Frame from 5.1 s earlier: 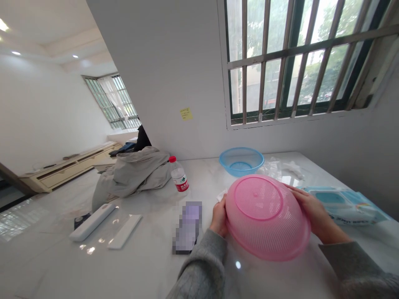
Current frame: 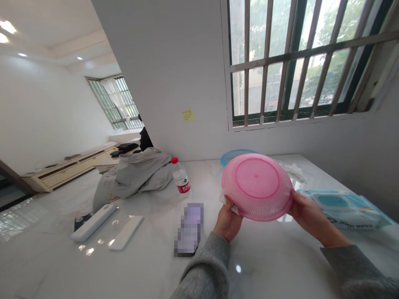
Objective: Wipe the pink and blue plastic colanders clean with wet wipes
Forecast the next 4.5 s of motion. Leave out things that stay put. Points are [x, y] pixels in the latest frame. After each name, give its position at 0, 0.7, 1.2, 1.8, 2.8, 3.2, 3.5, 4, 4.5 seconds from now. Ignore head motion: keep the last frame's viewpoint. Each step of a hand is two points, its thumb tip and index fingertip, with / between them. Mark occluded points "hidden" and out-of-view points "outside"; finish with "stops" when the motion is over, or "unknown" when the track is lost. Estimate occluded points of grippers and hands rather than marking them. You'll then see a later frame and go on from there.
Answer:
pink plastic colander: [257, 187] [272, 222] [255, 196] [256, 198] [257, 196] [265, 213] [268, 216] [256, 179] [252, 179]
white wet wipe: [223, 199] hidden hidden [218, 199] [219, 197] [223, 200] [225, 202] [228, 206] [233, 206]
left hand: [228, 194]/[235, 188] [229, 193]/[242, 193] [221, 192]/[234, 189] [223, 194]/[229, 190] [223, 192]/[228, 190] [226, 192]/[237, 192] [228, 192]/[235, 192] [225, 193]/[228, 191] [235, 197]/[233, 193]
right hand: [288, 190]/[282, 190] [287, 196]/[285, 193] [284, 190]/[280, 187] [282, 191]/[281, 185] [287, 190]/[283, 185] [287, 193]/[285, 185] [292, 191]/[286, 187] [288, 187]/[280, 187] [284, 188]/[274, 187]

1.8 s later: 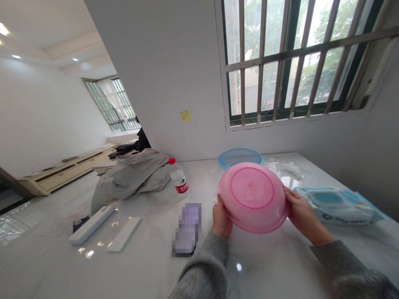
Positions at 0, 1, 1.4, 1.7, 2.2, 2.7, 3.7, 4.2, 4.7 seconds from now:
pink plastic colander: [253, 197] [254, 195] [262, 212] [265, 215] [253, 178] [249, 179] [261, 205] [267, 203] [261, 201]
white wet wipe: [216, 199] [216, 197] [220, 200] [222, 202] [226, 206] [230, 206] [230, 209] [230, 210] hidden
left hand: [220, 194]/[226, 190] [221, 192]/[226, 190] [224, 192]/[234, 192] [225, 192]/[232, 192] [223, 193]/[225, 191] [232, 197]/[230, 193] [229, 195]/[236, 195] [230, 193]/[239, 192] [224, 193]/[234, 191]
right hand: [279, 190]/[278, 184] [283, 189]/[279, 184] [284, 191]/[281, 184] [288, 189]/[282, 186] [285, 186]/[276, 185] [281, 187]/[270, 186] [286, 191]/[286, 188] [293, 188]/[292, 185] [287, 187]/[284, 183]

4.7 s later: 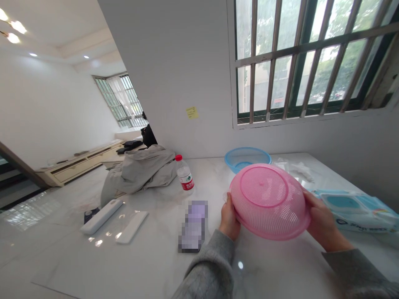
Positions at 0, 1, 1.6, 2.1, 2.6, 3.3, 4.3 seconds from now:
pink plastic colander: [269, 201] [260, 194] [262, 198] [269, 202] [265, 189] [259, 187] [265, 182]
white wet wipe: hidden hidden [221, 197] [226, 200] [232, 203] [228, 202] [232, 198]
left hand: [231, 192]/[241, 190] [226, 191]/[233, 189] [228, 191]/[234, 190] [235, 192]/[244, 193] [226, 190]/[241, 186] [222, 191]/[232, 187] [232, 192]/[234, 192]
right hand: [298, 189]/[295, 184] [279, 212]/[270, 204] [284, 213]/[273, 206] [298, 197]/[282, 189] [294, 192]/[285, 192] [286, 200]/[278, 199] [293, 195]/[284, 192]

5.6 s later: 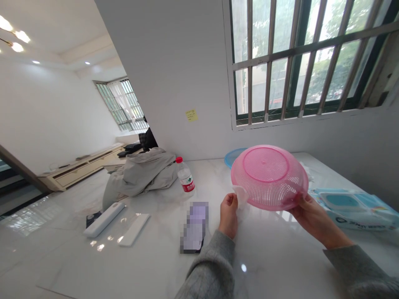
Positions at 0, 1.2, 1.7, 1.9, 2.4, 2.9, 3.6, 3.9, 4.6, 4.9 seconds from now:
white wet wipe: [240, 198] [240, 191] [235, 190] [226, 192] [230, 194] [235, 195] [237, 199] [233, 197] [237, 198] [232, 197]
left hand: [238, 193]/[238, 198] [240, 194]/[238, 195] [236, 193]/[233, 196] [233, 191]/[230, 204] [236, 193]/[235, 192] [243, 195]/[241, 194] [245, 199]/[245, 192] [245, 198]/[246, 192] [240, 197]/[235, 193] [237, 196]/[236, 193]
right hand: [297, 192]/[289, 187] [301, 188]/[293, 184] [302, 187]/[296, 183] [303, 187]/[297, 183] [302, 187]/[296, 183] [301, 188]/[294, 184] [300, 188]/[292, 183] [300, 188]/[292, 183] [293, 192]/[286, 188] [287, 198]/[280, 195]

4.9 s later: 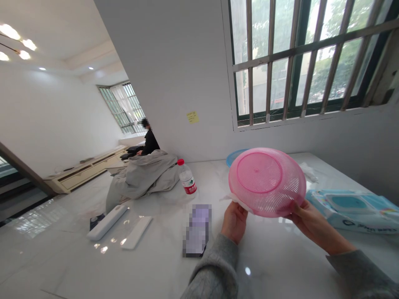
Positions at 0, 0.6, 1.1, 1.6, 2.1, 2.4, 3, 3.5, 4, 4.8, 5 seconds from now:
pink plastic colander: [267, 182] [262, 182] [258, 184] [268, 194] [280, 216] [254, 183] [262, 189] [262, 192] [255, 187] [270, 198] [271, 200]
white wet wipe: [234, 200] [237, 206] [231, 204] [235, 206] [234, 201] [228, 204] [234, 209] [231, 206] [234, 207] [233, 205] [236, 208]
left hand: [240, 198]/[238, 196] [239, 195]/[244, 194] [235, 195]/[237, 190] [239, 195]/[244, 194] [242, 196]/[248, 200] [232, 193]/[235, 187] [236, 196]/[244, 192] [234, 195]/[241, 191] [235, 194]/[242, 189] [234, 194]/[245, 192] [235, 194]/[246, 193]
right hand: [291, 200]/[283, 198] [284, 204]/[277, 204] [277, 207]/[271, 207] [305, 186]/[291, 187] [304, 186]/[293, 191] [301, 186]/[286, 186] [297, 190]/[289, 191] [303, 186]/[289, 185] [285, 196]/[283, 184] [301, 189]/[297, 182] [302, 186]/[296, 181]

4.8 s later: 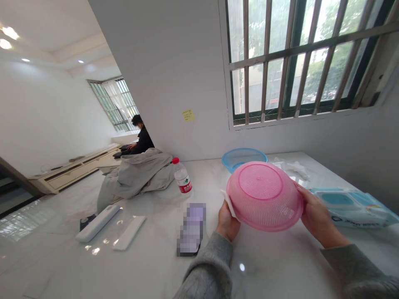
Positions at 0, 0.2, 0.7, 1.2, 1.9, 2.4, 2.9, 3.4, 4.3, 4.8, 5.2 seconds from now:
pink plastic colander: [264, 196] [266, 198] [257, 187] [241, 174] [248, 179] [251, 181] [254, 181] [255, 184] [254, 180] [253, 179] [249, 175]
white wet wipe: [228, 203] [231, 206] [232, 204] [234, 204] [242, 208] [247, 212] [244, 208] [237, 205] [234, 203] [232, 202] [230, 201]
left hand: [230, 192]/[240, 190] [230, 193]/[241, 192] [233, 196]/[238, 193] [238, 197]/[236, 195] [247, 203]/[244, 200] [249, 203]/[246, 201] [243, 200]/[241, 199] [236, 197]/[234, 194] [236, 200]/[232, 197] stops
right hand: [294, 186]/[290, 180] [295, 184]/[289, 179] [291, 187]/[286, 182] [287, 188]/[278, 184] [274, 198]/[273, 190] [265, 203]/[263, 201] [271, 200]/[269, 199] [275, 198]/[273, 196] [281, 189]/[277, 185] [282, 189]/[274, 185] [278, 192]/[273, 188]

